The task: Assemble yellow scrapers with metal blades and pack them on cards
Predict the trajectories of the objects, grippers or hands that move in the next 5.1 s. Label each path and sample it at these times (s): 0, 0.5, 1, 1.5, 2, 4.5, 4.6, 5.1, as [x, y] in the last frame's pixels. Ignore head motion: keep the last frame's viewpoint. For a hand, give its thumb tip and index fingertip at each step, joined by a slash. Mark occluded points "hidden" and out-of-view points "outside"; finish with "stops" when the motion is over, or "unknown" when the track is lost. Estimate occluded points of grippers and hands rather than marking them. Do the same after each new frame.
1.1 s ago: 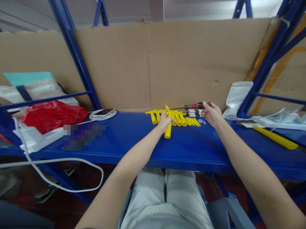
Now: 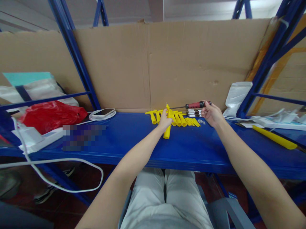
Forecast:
red and black screwdriver: [194, 105] [194, 105] [197, 106] [191, 114] [181, 122] [182, 127] stops
black and white packaging card: hidden hidden hidden hidden hidden [220, 111] [218, 109] [200, 104]
left hand: [172, 121]/[168, 107] [173, 120]/[168, 107] [174, 121]/[170, 108] [172, 121]/[168, 108] [171, 121]/[167, 108] [172, 122]/[171, 115] stops
right hand: [203, 99]/[203, 102] [203, 100]/[206, 105] [206, 98]/[211, 105] [197, 104]/[203, 108] [186, 120]/[192, 121] [219, 114]/[225, 113] [219, 114]/[225, 112] [201, 112]/[205, 110]

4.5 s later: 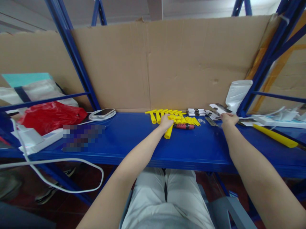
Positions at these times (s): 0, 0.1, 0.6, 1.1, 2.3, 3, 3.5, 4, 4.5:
yellow scraper: [170, 127] [170, 127] [170, 127] [170, 127] [171, 127] [150, 114] [156, 112] [181, 129] [186, 127]
black and white packaging card: [220, 109] [218, 108] [200, 103] [189, 108] [184, 115] [183, 116] [181, 114] [177, 116] [181, 110]
left hand: [172, 121]/[171, 115] [172, 121]/[170, 115] [171, 121]/[170, 115] [170, 120]/[168, 116] [173, 118]/[171, 115] [149, 111]/[150, 109] [156, 109]/[158, 109] [172, 113]/[173, 113] [168, 108]/[175, 109]
right hand: [219, 113]/[226, 112] [219, 113]/[225, 111] [200, 111]/[205, 109] [192, 114]/[198, 114] [189, 120]/[195, 119] [189, 120]/[195, 119] [187, 118]/[193, 117] [183, 115]/[188, 117] [186, 111]/[191, 114]

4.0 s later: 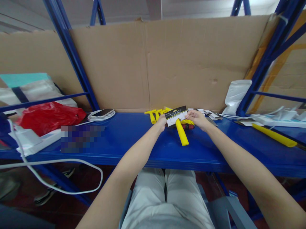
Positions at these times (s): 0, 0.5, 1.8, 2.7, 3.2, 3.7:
yellow scraper: [180, 129] [185, 127] [187, 127] [188, 129] [212, 119] hidden
black and white packaging card: [176, 116] [180, 110] [176, 113] [176, 116] [201, 100] hidden
left hand: [171, 113]/[172, 113] [167, 108]/[174, 109] [172, 113]/[167, 108] [172, 117]/[172, 112] [172, 111]/[169, 109] [173, 114]/[170, 111]
right hand: [182, 116]/[187, 117] [185, 111]/[190, 114] [187, 112]/[189, 110] [180, 124]/[173, 125] [203, 113]/[198, 110] unknown

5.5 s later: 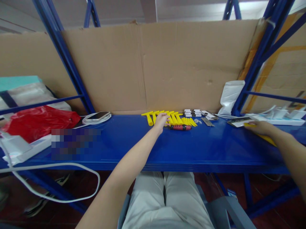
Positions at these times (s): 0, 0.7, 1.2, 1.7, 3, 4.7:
yellow scraper: [149, 118] [149, 118] [149, 118] [149, 117] hidden [169, 123]
left hand: [169, 116]/[168, 114] [169, 116]/[168, 114] [169, 117]/[168, 114] [160, 121]/[156, 115] unknown
right hand: [244, 124]/[248, 123] [243, 121]/[248, 121] [244, 122]/[248, 121] [221, 116]/[225, 118] [192, 116]/[191, 114] [206, 123]/[209, 121]

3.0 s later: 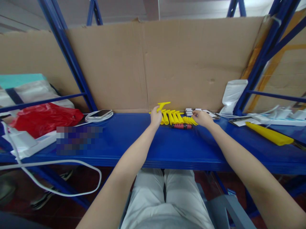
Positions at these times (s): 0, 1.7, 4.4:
metal scraper blade: hidden [208, 120] [207, 113]
right hand: [193, 115]/[192, 113] [208, 122]/[210, 121] [203, 115]/[206, 116]

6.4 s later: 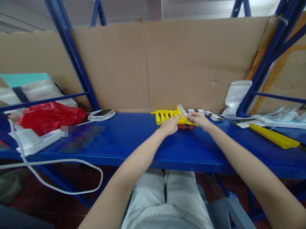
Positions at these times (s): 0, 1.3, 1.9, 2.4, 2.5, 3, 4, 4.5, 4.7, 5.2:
metal scraper blade: [183, 111] [190, 119] [185, 119] [185, 119] [185, 119] [186, 118] hidden hidden hidden hidden
yellow plastic clamp plate: hidden hidden [196, 121] [196, 120] [197, 119] [205, 115] [189, 119] [189, 119] [188, 119] [189, 122]
left hand: [176, 123]/[183, 114] [182, 125]/[188, 117] [177, 123]/[181, 116] [177, 123]/[181, 116] unknown
right hand: [185, 116]/[188, 119] [189, 114]/[189, 117] [197, 123]/[199, 125] [199, 123]/[200, 122] [200, 122]/[201, 121] [206, 111]/[205, 112] [186, 114]/[187, 117] stops

